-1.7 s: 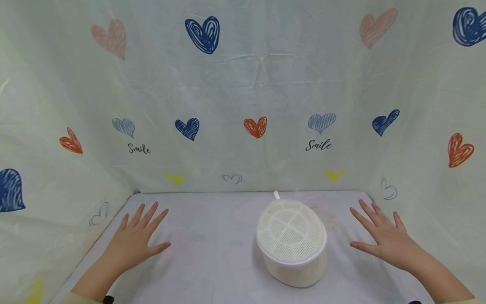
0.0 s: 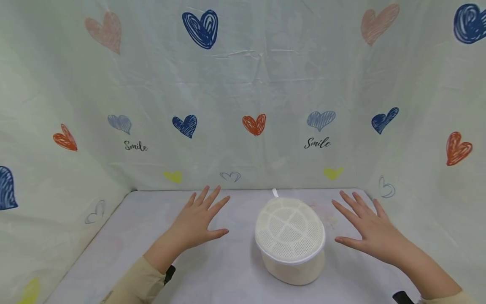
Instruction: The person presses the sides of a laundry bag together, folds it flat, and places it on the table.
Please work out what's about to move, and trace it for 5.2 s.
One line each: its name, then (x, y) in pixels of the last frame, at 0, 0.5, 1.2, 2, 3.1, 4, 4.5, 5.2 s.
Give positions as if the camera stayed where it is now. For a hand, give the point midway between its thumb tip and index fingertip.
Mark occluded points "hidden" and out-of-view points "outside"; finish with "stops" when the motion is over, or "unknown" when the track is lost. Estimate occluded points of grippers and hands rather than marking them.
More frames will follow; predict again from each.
left hand: (225, 216) (245, 220) unknown
right hand: (333, 222) (321, 223) (302, 227) (293, 233) (295, 237) (298, 242) (297, 244) (297, 246)

